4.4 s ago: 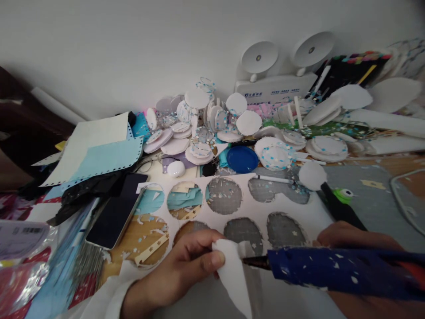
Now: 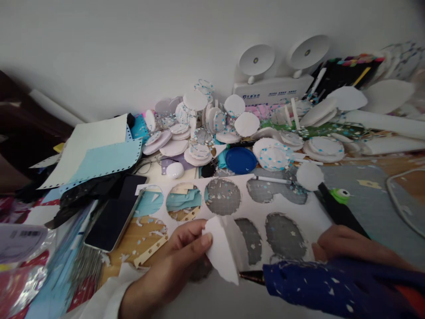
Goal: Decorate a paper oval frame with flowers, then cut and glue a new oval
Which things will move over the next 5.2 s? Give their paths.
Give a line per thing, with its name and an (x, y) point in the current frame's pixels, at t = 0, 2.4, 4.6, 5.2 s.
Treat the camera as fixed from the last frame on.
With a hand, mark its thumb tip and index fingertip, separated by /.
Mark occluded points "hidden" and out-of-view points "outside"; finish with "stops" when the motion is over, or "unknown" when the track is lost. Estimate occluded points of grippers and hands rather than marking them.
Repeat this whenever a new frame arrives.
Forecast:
white foam oval: (225, 249) (229, 257) (241, 288) (233, 267)
left hand: (212, 236)/(220, 247) (218, 248)/(228, 255) (235, 281)/(236, 281) (211, 270)/(227, 264)
right hand: (319, 265)/(319, 275) (366, 297)/(318, 267) unknown

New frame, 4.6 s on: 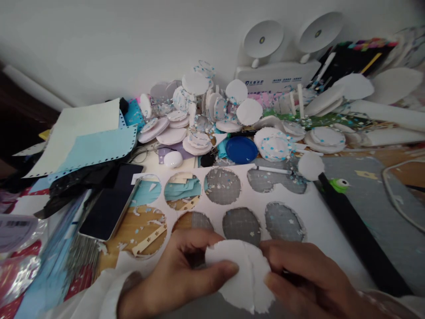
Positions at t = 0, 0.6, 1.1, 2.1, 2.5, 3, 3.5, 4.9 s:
white foam oval: (243, 274) (237, 254) (240, 252) (242, 258) (248, 235) (235, 236) (237, 249) (232, 252)
left hand: (237, 267)/(237, 267) (214, 258)/(230, 252) (207, 250)/(230, 241) (217, 248)/(210, 287) (209, 226)/(228, 223) (221, 241)/(230, 236) (226, 252)/(232, 240) (228, 248)/(225, 243)

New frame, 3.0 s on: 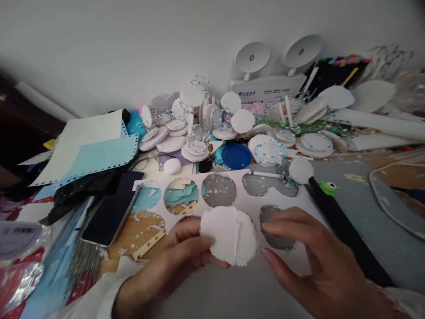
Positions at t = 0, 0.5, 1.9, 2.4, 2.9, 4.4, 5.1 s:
white foam oval: (229, 236) (231, 249) (227, 251) (221, 245) (206, 240) (187, 206) (188, 237)
white foam sheet with oval holes: (238, 275) (238, 275) (238, 275) (238, 275) (238, 275) (229, 290) (240, 285)
thin white foam strip: hidden hidden hidden hidden hidden (227, 141) (257, 234)
left hand: (216, 241)/(224, 237) (220, 250)/(227, 240) (222, 247)/(221, 244) (220, 238)/(226, 231) (210, 236)/(216, 233) (189, 205)/(195, 197) (190, 230)/(199, 212)
right hand: (269, 246)/(261, 231) (251, 252)/(252, 261) (239, 265)/(258, 271) unknown

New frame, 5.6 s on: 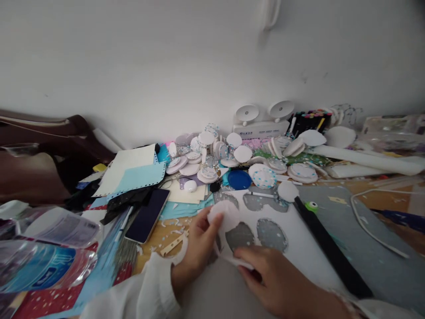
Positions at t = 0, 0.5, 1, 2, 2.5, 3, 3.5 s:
white foam oval: (224, 216) (227, 220) (226, 232) (228, 235) (228, 236) (228, 236) (231, 239)
white foam sheet with oval holes: (236, 273) (246, 267) stops
thin white foam strip: (234, 261) (254, 241) (279, 219) (253, 246) (253, 243) (253, 239) (253, 236)
left hand: (221, 212)/(221, 208) (229, 215)/(228, 212) (229, 223)/(229, 224) (226, 224)/(232, 227) (226, 226)/(233, 232) (228, 224)/(232, 234) (225, 227)/(231, 236)

